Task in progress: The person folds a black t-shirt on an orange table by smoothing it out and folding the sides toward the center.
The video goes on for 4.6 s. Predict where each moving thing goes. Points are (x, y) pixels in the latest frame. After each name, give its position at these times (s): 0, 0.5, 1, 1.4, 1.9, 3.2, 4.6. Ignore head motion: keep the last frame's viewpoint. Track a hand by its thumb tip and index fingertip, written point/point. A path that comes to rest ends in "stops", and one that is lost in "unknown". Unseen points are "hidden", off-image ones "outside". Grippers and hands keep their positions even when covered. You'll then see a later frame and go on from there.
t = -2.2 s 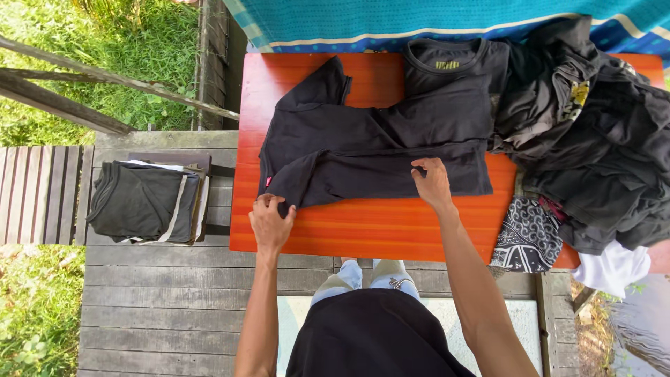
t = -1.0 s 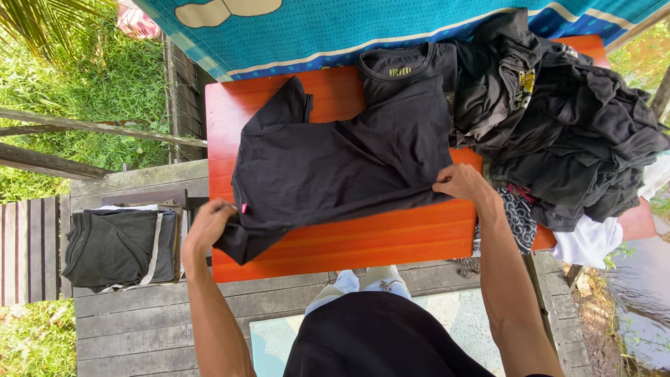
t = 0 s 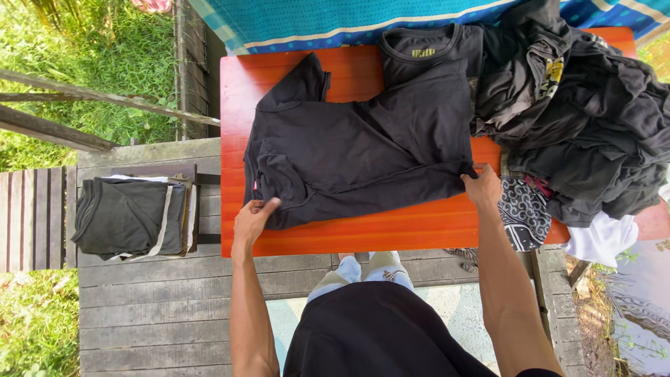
plain black t-shirt with pink tag: (356, 155) (358, 150) (362, 149) (359, 149) (370, 146) (360, 151) (350, 148)
left hand: (278, 209)/(261, 205) (272, 210)/(259, 202) (273, 220)/(260, 207) (266, 213)/(256, 213) (260, 211)/(257, 215) (255, 210)/(248, 215) (272, 163)/(271, 156)
right hand: (464, 177)/(478, 169) (335, 163)/(335, 146) (282, 200)/(265, 194) (281, 202)/(272, 191) (291, 168)/(298, 156) (301, 158)/(296, 145) (278, 161)/(289, 163)

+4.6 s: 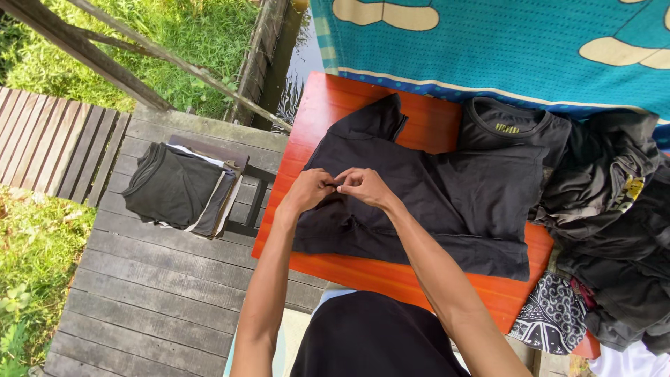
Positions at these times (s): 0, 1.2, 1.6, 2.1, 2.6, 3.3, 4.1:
left hand: (333, 189)/(333, 182) (300, 183)/(290, 161) (308, 227)/(299, 213) (320, 183)/(308, 165) (318, 182)/(326, 178) (313, 171)/(307, 160) (299, 209)/(301, 197)
right hand: (339, 189)/(348, 194) (353, 190)/(362, 170) (359, 180)/(369, 177) (349, 184)/(350, 177) (345, 188)/(333, 188) (350, 171)/(351, 169) (362, 203)/(363, 198)

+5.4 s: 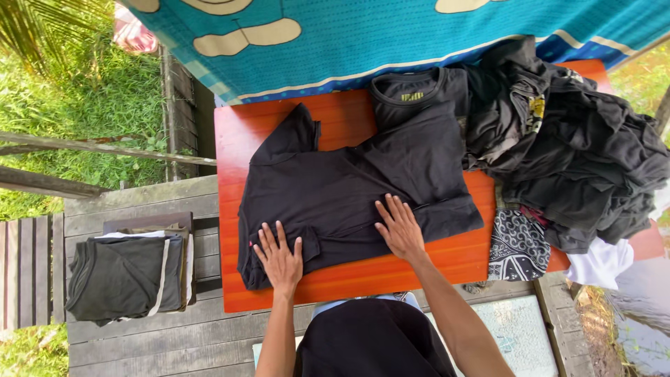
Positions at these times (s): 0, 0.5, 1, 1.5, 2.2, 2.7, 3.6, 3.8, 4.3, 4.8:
plain black t-shirt with pink tag: (351, 199) (357, 198) (352, 195) (353, 194) (353, 187) (358, 204) (350, 213) (352, 214) (360, 215) (353, 216)
left hand: (298, 238)/(276, 222) (298, 213)/(273, 203) (346, 148)/(341, 138) (339, 161)/(329, 161) (321, 144)/(323, 135) (328, 186)/(328, 184) (280, 189)/(278, 183) (262, 184)/(256, 172) (274, 177)/(265, 166) (257, 196)/(248, 198)
right hand: (377, 223)/(380, 199) (450, 189)/(457, 171) (442, 112)/(445, 96) (452, 110)/(454, 106) (458, 112)/(460, 103) (467, 165)/(466, 157) (380, 172)/(375, 168) (345, 166)/(344, 165) (330, 166)/(335, 160) (304, 154)/(303, 152)

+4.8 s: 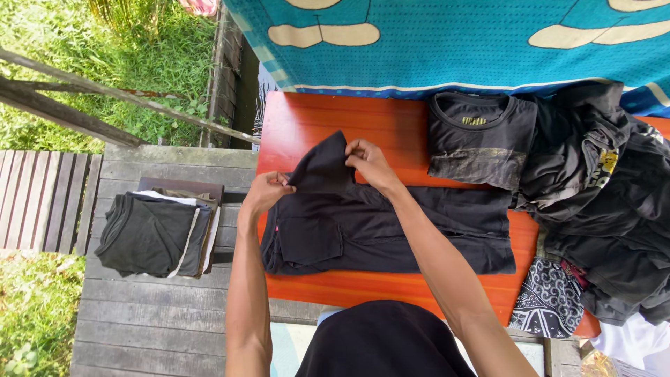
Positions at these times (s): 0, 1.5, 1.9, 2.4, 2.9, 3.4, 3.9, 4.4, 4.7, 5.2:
left hand: (293, 188)/(284, 188) (322, 248)/(314, 240) (312, 232)/(305, 232) (304, 227)/(299, 229) (309, 246)/(314, 234) (302, 251)/(292, 250) (286, 278)/(293, 263) (288, 211)/(279, 206) (303, 231)/(287, 220) (313, 229)/(305, 213)
right hand: (350, 157)/(349, 154) (344, 228)/(334, 226) (348, 253)/(337, 240) (348, 244)/(356, 236) (353, 237)/(347, 233) (354, 266)/(351, 260) (347, 265)/(343, 257) (349, 216)/(357, 196) (342, 228)/(343, 210) (342, 233)/(337, 220)

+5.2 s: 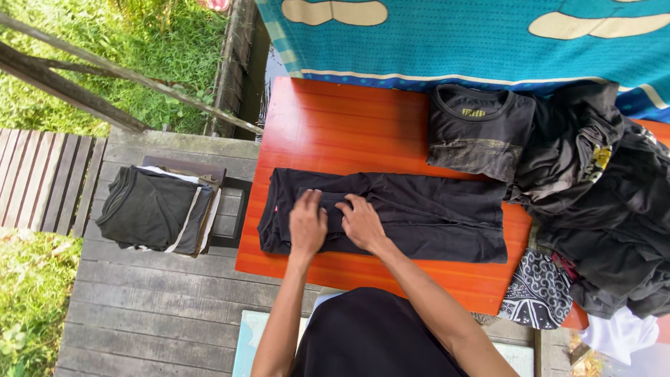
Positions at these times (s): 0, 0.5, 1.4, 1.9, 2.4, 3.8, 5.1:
plain black t-shirt with pink tag: (382, 216) (386, 216) (399, 215) (395, 216) (392, 221) (359, 215) (399, 215)
left hand: (320, 210)/(313, 194) (369, 211)/(365, 195) (378, 218)/(383, 209) (387, 221)/(392, 217) (449, 237)/(454, 223) (384, 227)/(366, 199) (471, 206)/(454, 195)
right hand: (347, 216)/(344, 204) (396, 209)/(397, 197) (454, 216)/(455, 207) (473, 223)/(468, 218) (495, 216)/(508, 215) (384, 207)/(385, 189) (446, 197)/(461, 185)

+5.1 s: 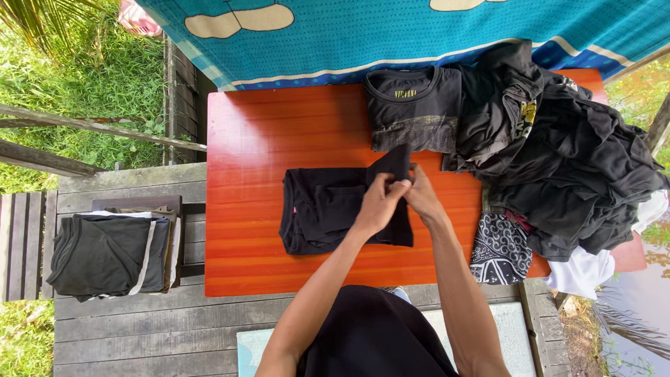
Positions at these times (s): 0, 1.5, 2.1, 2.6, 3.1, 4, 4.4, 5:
plain black t-shirt with pink tag: (349, 207) (324, 206) (320, 204) (320, 204) (326, 202) stops
left hand: (407, 186)/(395, 178) (325, 207)/(322, 185) (322, 200)/(323, 180) (320, 205)/(313, 184) (320, 201)/(304, 183) (289, 192)/(283, 190) (290, 189)/(287, 188) (328, 213)/(323, 191)
right hand: (390, 181)/(405, 167) (327, 203)/(327, 181) (327, 204)/(334, 181) (329, 210)/(332, 190) (333, 203)/(337, 180) (353, 188)/(361, 185) (361, 195)/(369, 194) (327, 210)/(330, 189)

